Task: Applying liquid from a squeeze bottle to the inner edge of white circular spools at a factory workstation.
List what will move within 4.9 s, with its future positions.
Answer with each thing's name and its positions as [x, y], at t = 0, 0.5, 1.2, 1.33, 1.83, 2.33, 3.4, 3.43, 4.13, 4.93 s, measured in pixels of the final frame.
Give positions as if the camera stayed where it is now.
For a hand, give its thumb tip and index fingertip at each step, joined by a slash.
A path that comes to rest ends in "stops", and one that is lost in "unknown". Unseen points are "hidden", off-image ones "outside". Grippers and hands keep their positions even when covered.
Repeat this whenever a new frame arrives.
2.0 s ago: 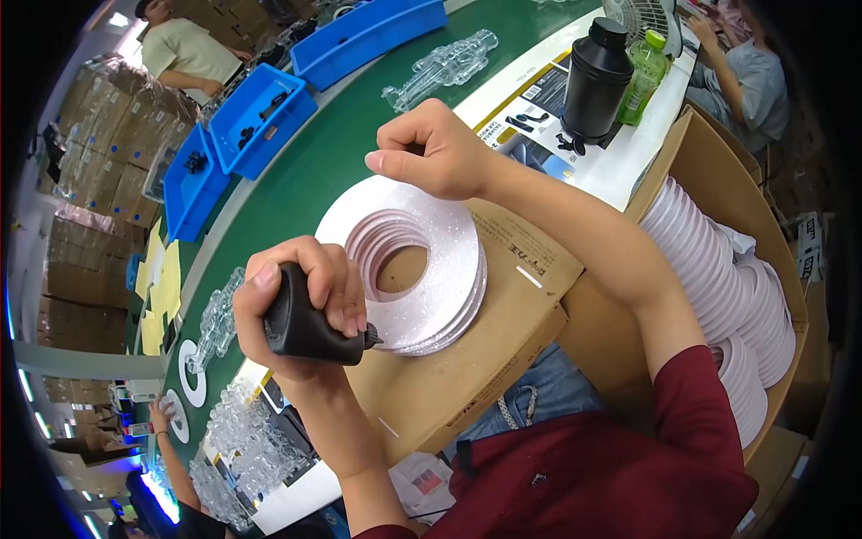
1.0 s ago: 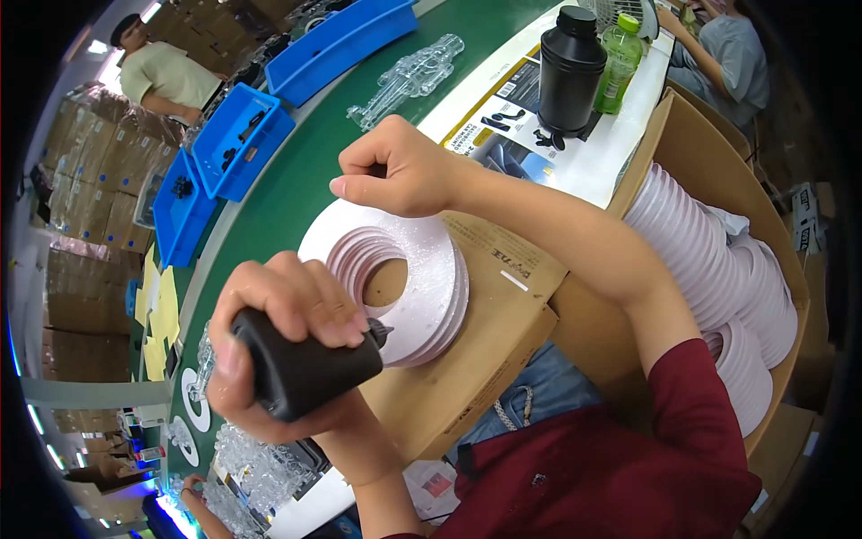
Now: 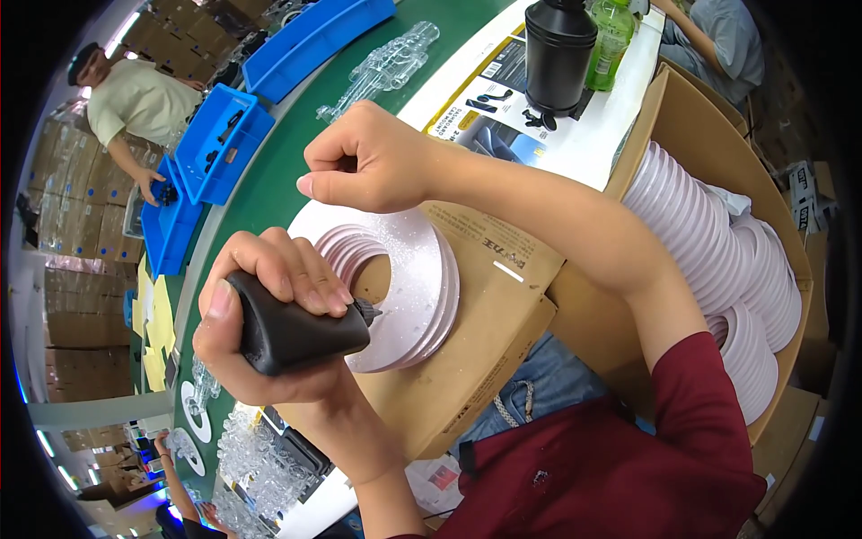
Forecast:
black squeeze bottle: [298, 330] [301, 320] [280, 282] [286, 266] [312, 243] [314, 240] [313, 235] [313, 235] [311, 315] [317, 319]
left hand: [209, 294]/[276, 290] [218, 278]/[287, 281] [151, 312]/[241, 229] [158, 287]/[241, 220] [322, 239]/[281, 208] [328, 234]/[286, 210] [333, 231]/[285, 203] [333, 231]/[286, 203] [348, 267]/[284, 297] [332, 261]/[291, 321]
right hand: [309, 191]/[354, 185] [310, 192]/[359, 183] [357, 336]/[342, 254] [345, 308]/[343, 249] [363, 287]/[347, 260] [362, 282]/[334, 260] [363, 272]/[341, 260] [364, 272]/[342, 259] [381, 346]/[369, 315] [382, 351]/[375, 323]

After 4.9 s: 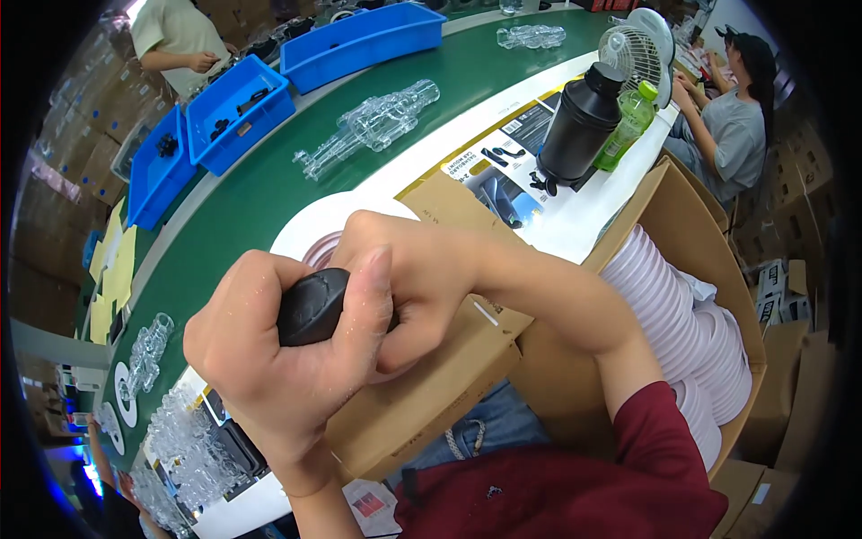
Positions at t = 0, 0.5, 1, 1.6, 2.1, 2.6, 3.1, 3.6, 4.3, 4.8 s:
black squeeze bottle: [323, 307] [324, 303] [332, 290] [332, 276] [332, 271] [343, 263] [382, 178] [389, 151] [404, 133] [389, 135]
white plastic ring spool: [347, 272] [347, 272] [347, 272] [347, 272] [347, 272] [347, 272] [347, 272] [347, 293] [221, 241] [202, 270]
left hand: [366, 252]/[301, 301] [369, 252]/[304, 301] [384, 270]/[299, 294] [380, 255]/[292, 292] [374, 247]/[294, 287] [338, 239]/[293, 259] [310, 251]/[270, 219] [309, 224]/[284, 212] [214, 249]/[197, 268] [186, 285]/[180, 305]
right hand: [372, 357]/[374, 327] [372, 344]/[372, 319] [376, 328]/[378, 302] [374, 326]/[377, 299] [371, 323]/[378, 303] [378, 313]/[363, 280] [377, 217]/[342, 179] [366, 172]/[354, 165] [388, 144]/[365, 116] [354, 165]/[364, 162]

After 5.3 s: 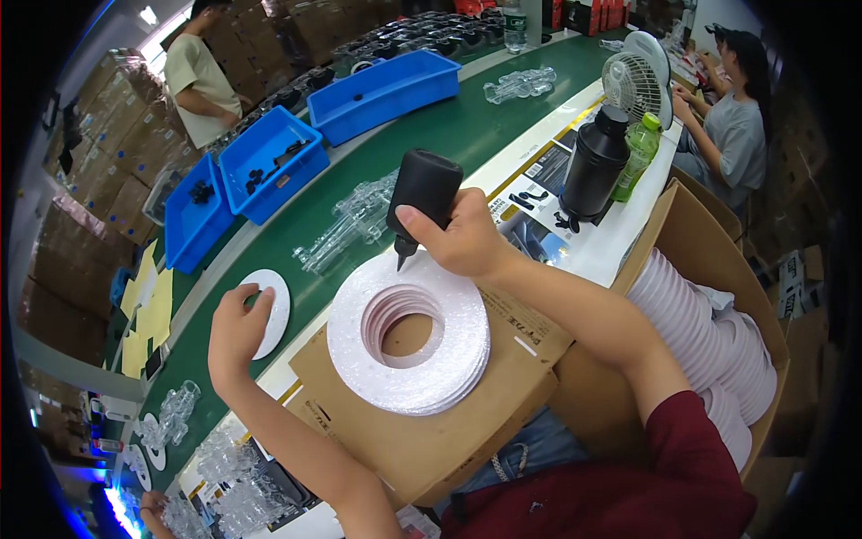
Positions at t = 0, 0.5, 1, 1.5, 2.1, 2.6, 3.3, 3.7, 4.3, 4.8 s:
black squeeze bottle: [423, 199] [413, 205] [411, 205] [431, 180] [427, 181] [425, 183] [420, 201] [415, 205] stops
left hand: [263, 290]/[251, 291] [359, 320]/[328, 293] [355, 333]/[319, 321] [363, 321]/[333, 291] [366, 336]/[327, 313] [361, 338]/[319, 328] [363, 318]/[339, 293] [365, 325]/[338, 296] [367, 327]/[335, 301] [362, 330]/[327, 304]
right hand: [401, 219]/[406, 220] [394, 227]/[399, 224] [392, 225]/[399, 225] [407, 194]/[413, 199] [408, 195]/[419, 203] [407, 198]/[420, 207] [401, 223]/[406, 221] [398, 229]/[401, 225] stops

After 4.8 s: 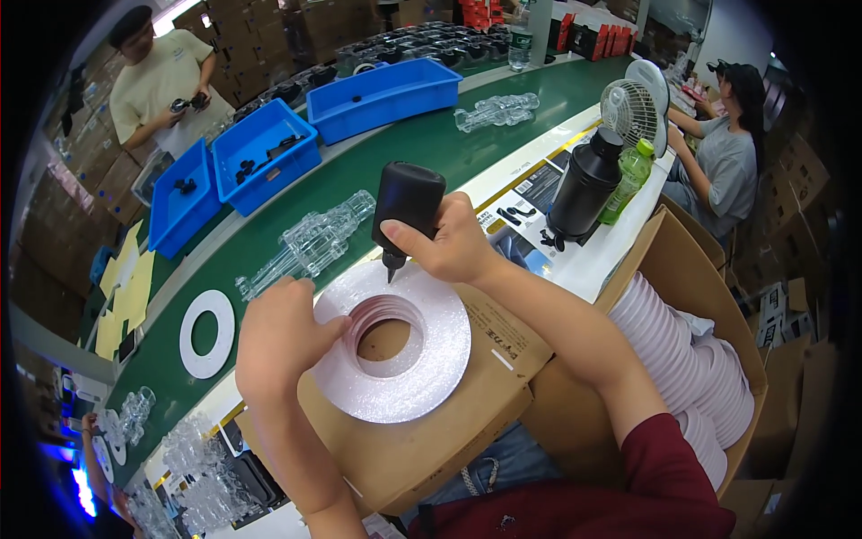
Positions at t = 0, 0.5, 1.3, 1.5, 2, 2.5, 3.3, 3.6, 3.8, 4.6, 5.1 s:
black squeeze bottle: [407, 210] [408, 212] [423, 189] [420, 191] [419, 194] [418, 195] [418, 196] [425, 193] [422, 197] [418, 209] [411, 214]
left hand: [341, 330]/[309, 300] [340, 334]/[304, 325] unknown
right hand: [389, 234]/[395, 232] [389, 235]/[394, 231] [401, 206]/[408, 211] [401, 208]/[409, 215] [400, 213]/[407, 216] [401, 212]/[406, 214] [399, 214]/[407, 215] [403, 215]/[409, 213] [401, 218]/[406, 214] [401, 231]/[401, 223] [395, 235]/[400, 237]

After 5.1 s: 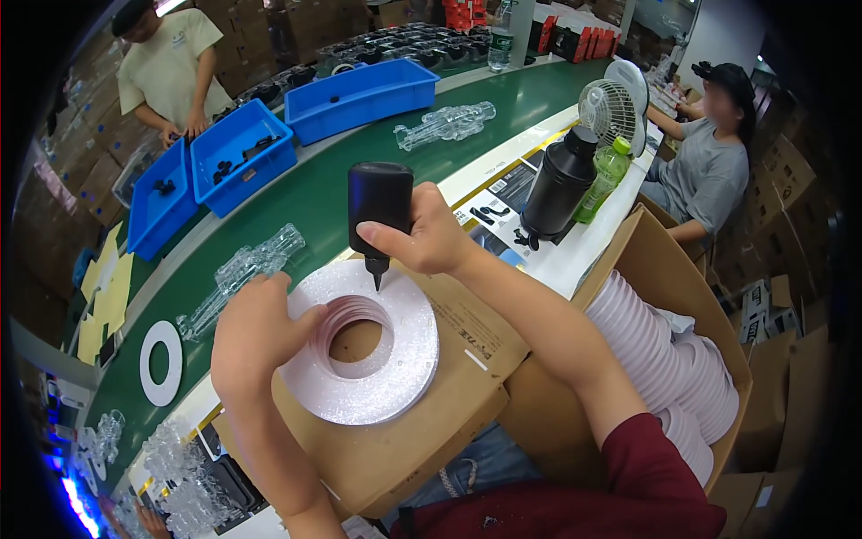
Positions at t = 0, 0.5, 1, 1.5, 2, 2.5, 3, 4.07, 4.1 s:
black squeeze bottle: [380, 213] [383, 215] [395, 200] [392, 199] stops
left hand: [318, 316]/[286, 293] [316, 330]/[277, 308] [308, 323]/[279, 305] [310, 321]/[280, 298] [303, 334]/[264, 318] [304, 334]/[268, 321] [301, 329]/[269, 313] [301, 327]/[268, 327] [301, 328]/[268, 329]
right hand: [364, 234]/[370, 236] [370, 238]/[368, 229] [379, 220]/[375, 209] [379, 211]/[381, 216] [377, 217]/[380, 216] [377, 217]/[379, 214] [376, 218]/[377, 211] [373, 224]/[375, 218] [373, 224]/[375, 218]

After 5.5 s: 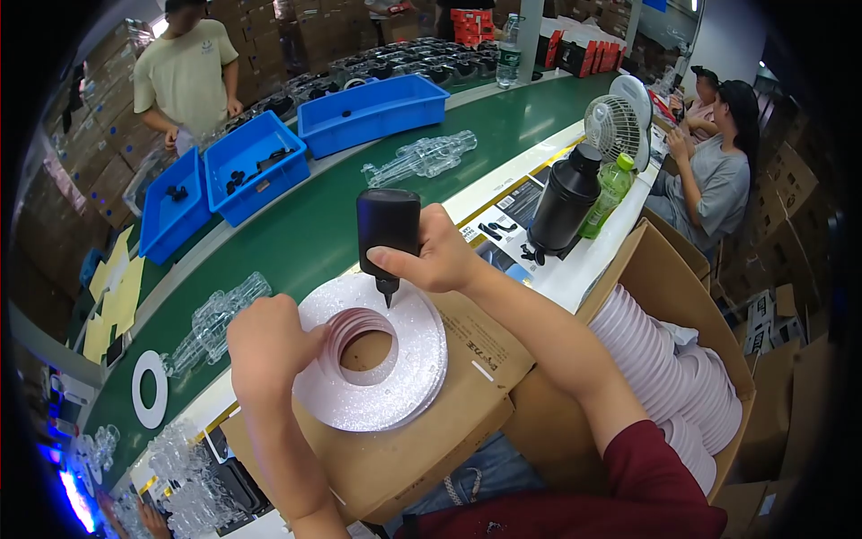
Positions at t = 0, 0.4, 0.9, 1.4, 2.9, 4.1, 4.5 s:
left hand: [322, 333]/[287, 333] [319, 335]/[286, 336] [323, 329]/[291, 325] [307, 304]/[297, 310] [331, 325]/[305, 313] [290, 307]/[285, 314] [322, 315]/[295, 316]

